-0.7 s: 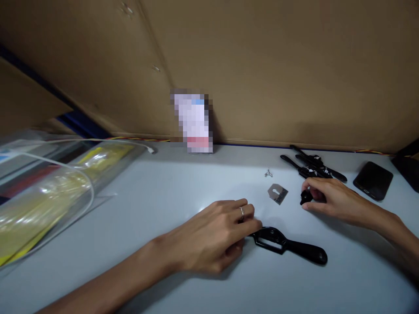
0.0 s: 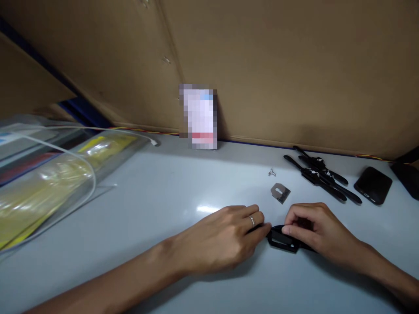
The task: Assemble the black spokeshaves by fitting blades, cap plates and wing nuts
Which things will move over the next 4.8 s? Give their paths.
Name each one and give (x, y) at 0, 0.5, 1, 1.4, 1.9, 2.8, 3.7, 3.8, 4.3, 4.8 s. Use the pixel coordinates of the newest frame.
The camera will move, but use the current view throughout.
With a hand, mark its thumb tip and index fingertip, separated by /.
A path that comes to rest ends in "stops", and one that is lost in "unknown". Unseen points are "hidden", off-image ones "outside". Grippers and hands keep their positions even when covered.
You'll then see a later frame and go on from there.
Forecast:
slotted steel blade: (280, 193) (280, 193) (282, 196) (294, 208) (292, 215) (291, 218) (286, 226) stops
right hand: (283, 228)/(292, 237) (281, 229)/(292, 235) (291, 203)/(281, 200) (297, 216)/(295, 201) (292, 207)/(292, 214) (291, 210)/(289, 217) (286, 219)/(283, 228) stops

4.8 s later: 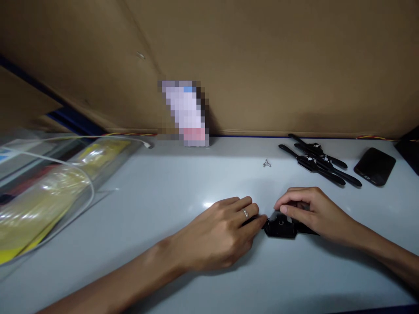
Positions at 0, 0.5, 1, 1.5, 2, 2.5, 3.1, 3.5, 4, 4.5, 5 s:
silver wing nut screw: (266, 163) (266, 163) (266, 163) (266, 163) (266, 163) (266, 159) (288, 204) (282, 211) (280, 213) (278, 215) (276, 217)
right hand: (280, 210)/(276, 217) (281, 213)/(277, 221) (282, 215)/(277, 222) (281, 203)/(283, 215) (293, 176)/(290, 176) (276, 162)/(274, 164) (294, 198)/(288, 200) (293, 212)/(275, 210) (292, 219)/(279, 222) (290, 221)/(275, 219) (281, 220)/(272, 217)

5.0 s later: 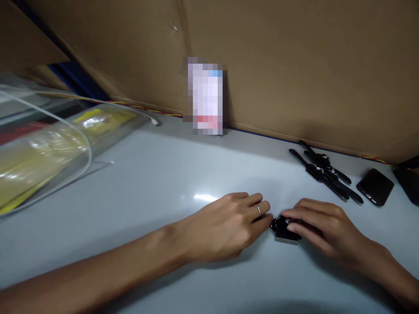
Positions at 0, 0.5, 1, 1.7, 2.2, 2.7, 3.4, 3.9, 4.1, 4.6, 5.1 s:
right hand: (291, 224)/(280, 220) (289, 217)/(282, 217) (288, 212)/(290, 222) (292, 222)/(286, 229) (291, 220)/(292, 228) (288, 213)/(297, 227) (293, 214)/(302, 237) (288, 216)/(288, 225) (290, 218)/(285, 224) (295, 220)/(304, 241) (291, 217)/(293, 231)

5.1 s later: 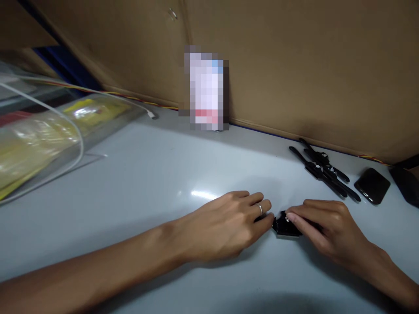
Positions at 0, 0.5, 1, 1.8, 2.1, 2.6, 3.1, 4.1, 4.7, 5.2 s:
left hand: (260, 221)/(265, 224) (258, 221)/(267, 223) (253, 223)/(278, 210) (265, 223)/(273, 216) (265, 223)/(273, 215) (264, 223)/(273, 214) (263, 223)/(270, 216) (258, 219)/(260, 222) stops
right hand: (292, 215)/(292, 228) (289, 219)/(295, 240) (305, 230)/(286, 211) (301, 227)/(297, 228) (300, 226)/(297, 230) (299, 229)/(289, 225) (304, 219)/(284, 213) (299, 222)/(294, 231) (303, 221)/(289, 223) (303, 222)/(288, 225)

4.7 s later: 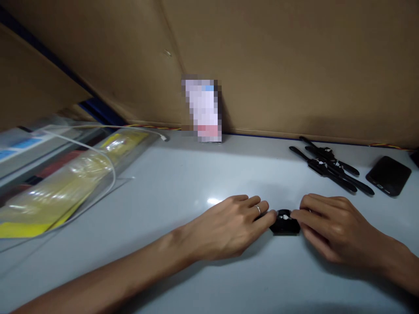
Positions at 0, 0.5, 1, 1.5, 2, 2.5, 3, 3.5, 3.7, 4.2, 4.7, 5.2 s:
left hand: (264, 222)/(266, 222) (264, 222)/(265, 223) (264, 221)/(265, 224) (263, 222)/(262, 225) (265, 225)/(263, 226) (263, 222)/(262, 227) (261, 222)/(263, 225) (260, 223)/(264, 228) (259, 222)/(262, 229) (261, 222)/(262, 229) (264, 224)/(263, 227) (250, 223)/(257, 234)
right hand: (305, 219)/(292, 223) (306, 221)/(292, 225) (308, 219)/(290, 218) (309, 227)/(307, 231) (308, 229)/(299, 225) (310, 228)/(305, 230) (296, 218)/(288, 213) (290, 218)/(291, 219) (293, 214)/(292, 223) (290, 213)/(297, 222) (310, 223)/(300, 226) (312, 223)/(300, 229)

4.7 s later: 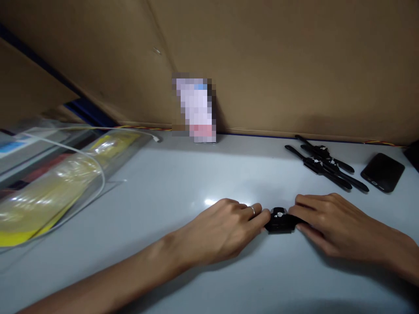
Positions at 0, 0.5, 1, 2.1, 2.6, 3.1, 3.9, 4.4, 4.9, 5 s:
black spokeshave body: (281, 222) (279, 223) (278, 222) (251, 171) (254, 169) (274, 192) (289, 225) (286, 226) (289, 231) (289, 232)
black cap plate: (281, 221) (279, 221) (278, 221) (250, 170) (253, 167) (274, 191) (287, 226) (286, 226) (287, 230) (289, 231)
silver wing nut screw: (280, 215) (277, 215) (277, 215) (249, 165) (251, 162) (272, 185) hidden hidden (287, 223) (290, 222)
left hand: (260, 225)/(259, 227) (246, 223)/(252, 234) (243, 226)/(251, 236) (235, 181)/(235, 175) (235, 182)/(239, 179) (246, 199)/(258, 196) (270, 234)/(267, 230) (258, 227)/(270, 221) (252, 228)/(272, 220) (253, 229)/(273, 221)
right hand: (305, 222)/(296, 225) (308, 221)/(296, 228) (307, 221)/(298, 231) (329, 167)/(332, 165) (334, 169)/(338, 168) (353, 158)/(351, 164) (290, 217)/(289, 222) (302, 219)/(276, 221) (304, 220)/(275, 228) (305, 217)/(278, 216)

